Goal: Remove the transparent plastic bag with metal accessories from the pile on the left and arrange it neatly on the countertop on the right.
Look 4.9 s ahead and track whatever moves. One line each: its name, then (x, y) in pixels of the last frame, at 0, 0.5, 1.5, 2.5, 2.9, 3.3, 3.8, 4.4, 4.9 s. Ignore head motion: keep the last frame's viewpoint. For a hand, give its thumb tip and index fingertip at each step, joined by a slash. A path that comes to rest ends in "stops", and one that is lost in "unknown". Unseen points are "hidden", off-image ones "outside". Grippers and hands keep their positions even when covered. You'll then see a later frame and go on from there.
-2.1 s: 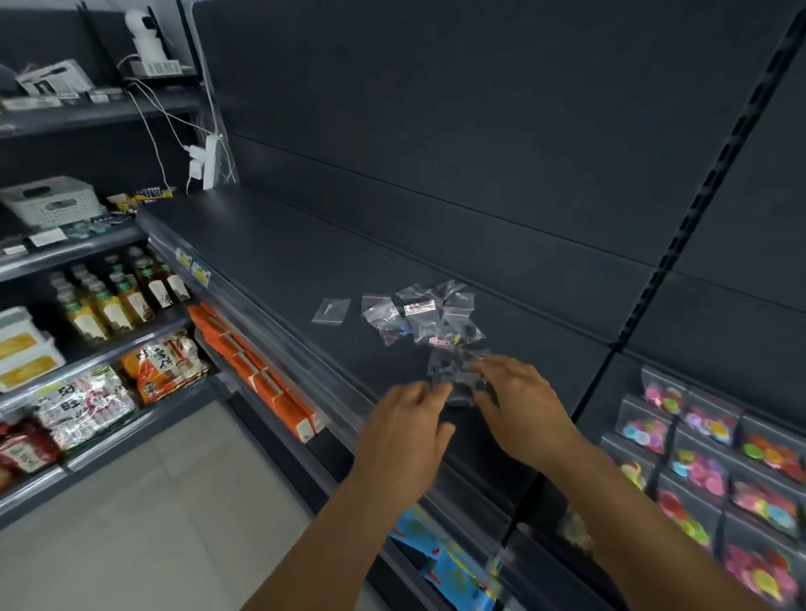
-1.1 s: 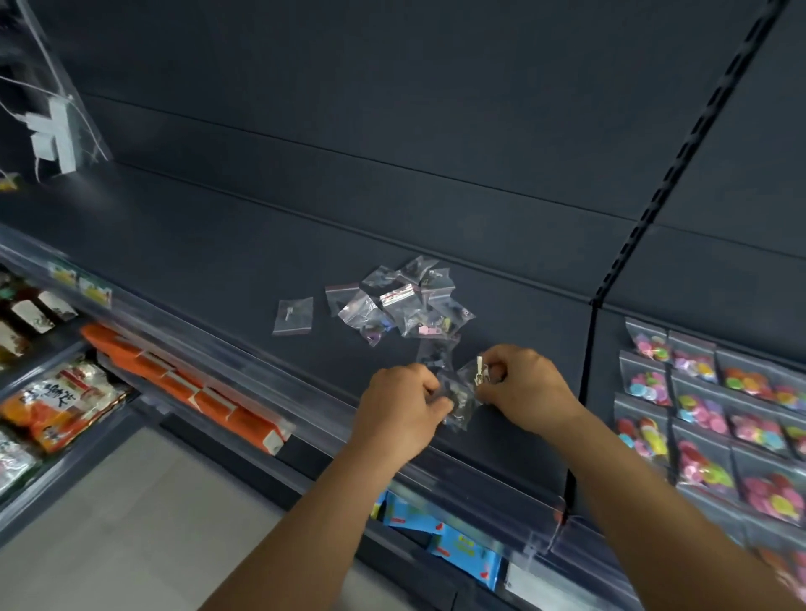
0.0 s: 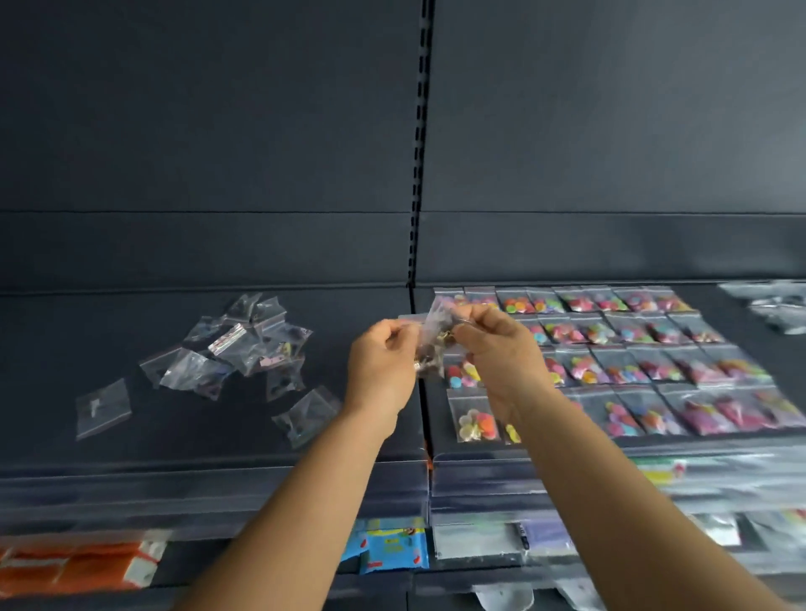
small clear zip bag of metal accessories: (419, 346) (762, 336) outside outside outside outside hidden hidden hidden
small clear zip bag of gold metal accessories: (438, 328) (634, 338) outside outside outside outside outside stops
left hand: (410, 324)/(421, 328) (631, 315)/(632, 315) outside outside outside outside outside/(794, 310) (636, 423)/(584, 377) (439, 484)/(388, 431)
right hand: (454, 332)/(445, 322) (636, 326)/(640, 333) outside outside outside outside outside (649, 418)/(614, 362) (458, 474)/(432, 404)

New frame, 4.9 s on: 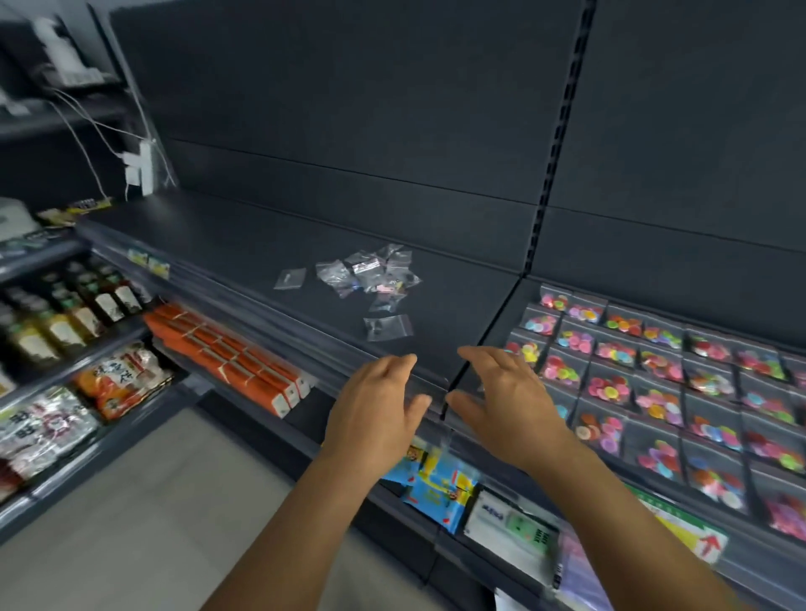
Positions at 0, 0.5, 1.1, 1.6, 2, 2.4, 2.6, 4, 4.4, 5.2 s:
small clear zip bag of dark metal accessories: (388, 328) (388, 328) (367, 297) (355, 290) (379, 276) (465, 306) (531, 328) outside outside outside
small clear zip bag of dark metal accessories: (385, 302) (385, 302) (395, 308) (392, 313) (409, 269) (478, 302) (546, 331) outside outside outside
left hand: (428, 384)/(413, 336) (380, 326)/(369, 300) (356, 305)/(354, 300) (362, 299)/(363, 290) (384, 283)/(385, 280) (469, 306)/(471, 302) (531, 320)/(538, 320) outside outside outside
right hand: (447, 389)/(458, 339) (400, 330)/(399, 305) (417, 298)/(398, 308) (402, 309)/(394, 308) (411, 275)/(410, 271) (487, 305)/(481, 306) (556, 324)/(549, 324) outside outside outside

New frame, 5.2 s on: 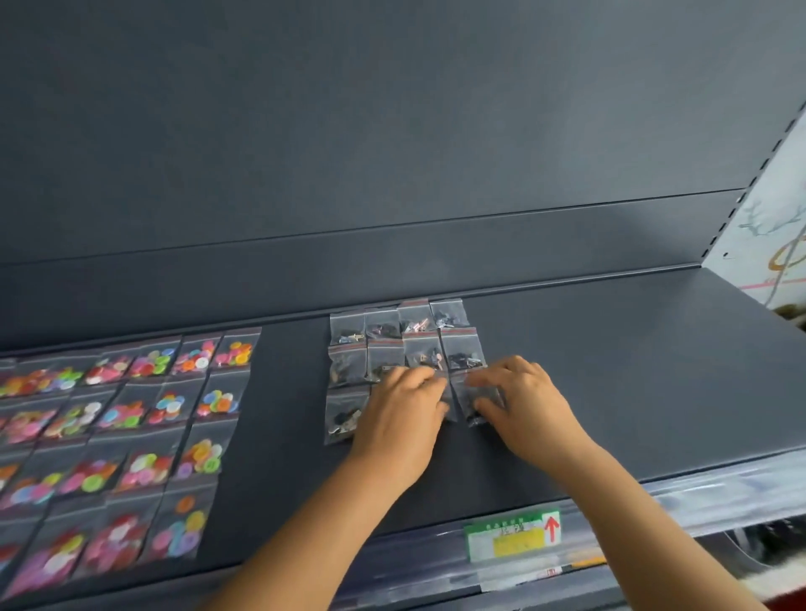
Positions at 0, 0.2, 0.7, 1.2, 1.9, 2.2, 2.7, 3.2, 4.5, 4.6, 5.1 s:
left hand: (446, 390)/(448, 363) (446, 404)/(446, 397) (443, 403)/(438, 391) (345, 418)/(325, 365) outside outside outside outside outside outside outside
right hand: (482, 396)/(465, 381) (477, 403)/(467, 407) (471, 396)/(465, 391) (363, 415)/(368, 362) outside outside outside outside outside outside outside

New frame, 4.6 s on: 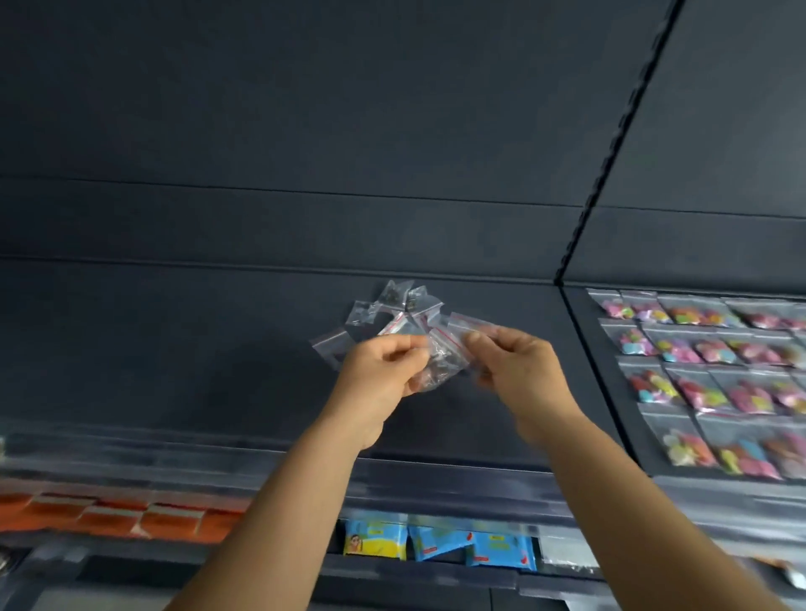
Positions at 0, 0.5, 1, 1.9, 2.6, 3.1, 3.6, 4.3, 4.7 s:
small clear zip bag of metal accessories: (438, 357) (716, 379) outside outside outside outside outside outside outside
small clear zip bag of metal accessories with a blue piece: (467, 341) (752, 376) outside outside outside outside outside outside outside
left hand: (430, 351)/(434, 345) (694, 364)/(702, 380) outside outside outside outside outside outside outside
right hand: (466, 334)/(455, 343) (748, 365)/(737, 379) outside outside outside outside outside outside outside

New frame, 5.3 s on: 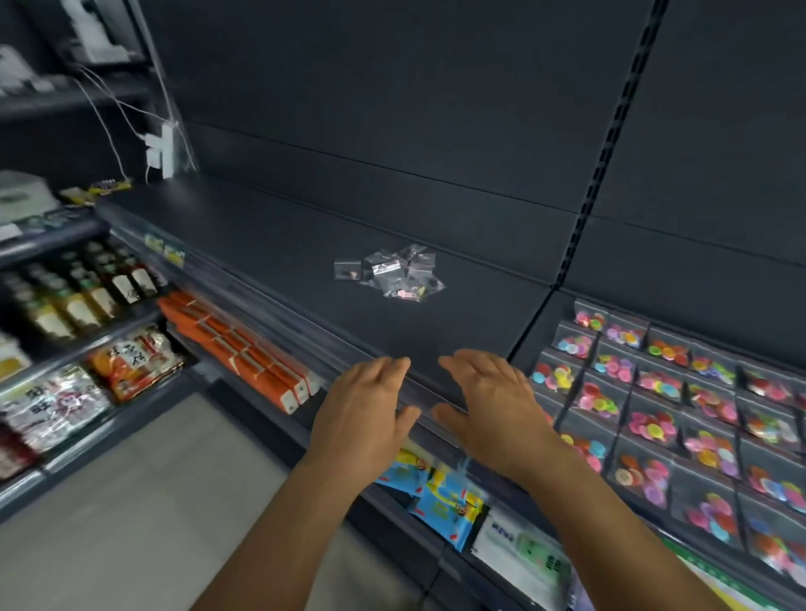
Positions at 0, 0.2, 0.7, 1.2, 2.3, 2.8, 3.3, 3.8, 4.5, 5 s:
small clear zip bag of metal accessories: hidden hidden hidden (385, 277) (484, 282) outside hidden hidden hidden hidden
small clear zip bag of metal accessories: hidden hidden hidden (405, 282) (489, 268) outside hidden hidden hidden hidden
left hand: (421, 392)/(408, 336) (393, 348)/(384, 302) (406, 291)/(402, 261) (394, 290)/(394, 275) (493, 306)/(506, 289) outside outside unknown
right hand: (431, 398)/(437, 343) (403, 352)/(408, 309) (427, 289)/(427, 265) (421, 299)/(431, 288) (528, 288)/(508, 293) outside unknown

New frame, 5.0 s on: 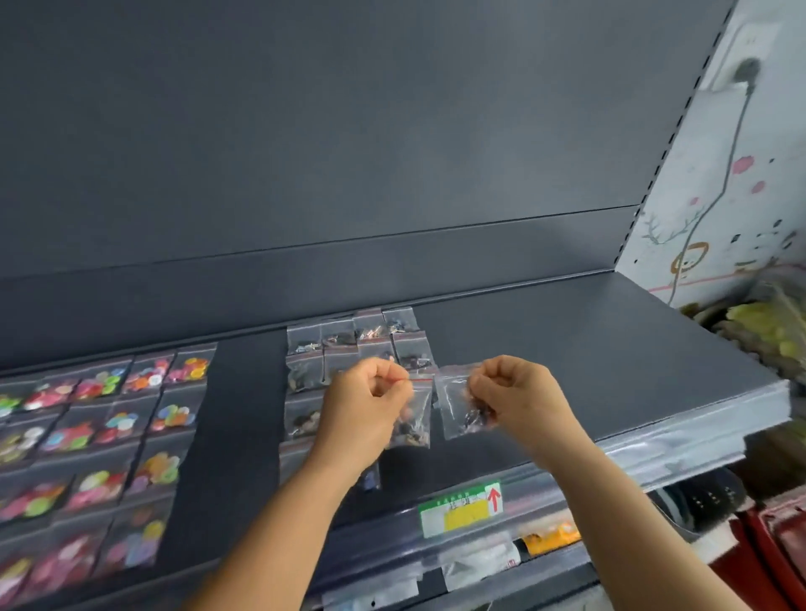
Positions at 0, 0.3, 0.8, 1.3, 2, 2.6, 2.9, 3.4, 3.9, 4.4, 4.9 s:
small clear zip bag of metal accessories: (412, 413) (420, 450) (415, 453) (417, 460) (367, 494) hidden hidden hidden hidden hidden hidden
small clear zip bag of metal accessories: (462, 402) (460, 445) (451, 448) (447, 452) (407, 488) hidden hidden hidden hidden hidden hidden
left hand: (405, 386)/(409, 381) (404, 411)/(409, 398) (415, 449)/(415, 424) (411, 456)/(401, 426) (35, 604)/(2, 532) outside outside outside outside outside outside
right hand: (474, 382)/(469, 391) (463, 413)/(459, 419) (450, 447)/(462, 458) (436, 441)/(426, 429) (74, 579)/(76, 485) outside outside outside outside outside outside

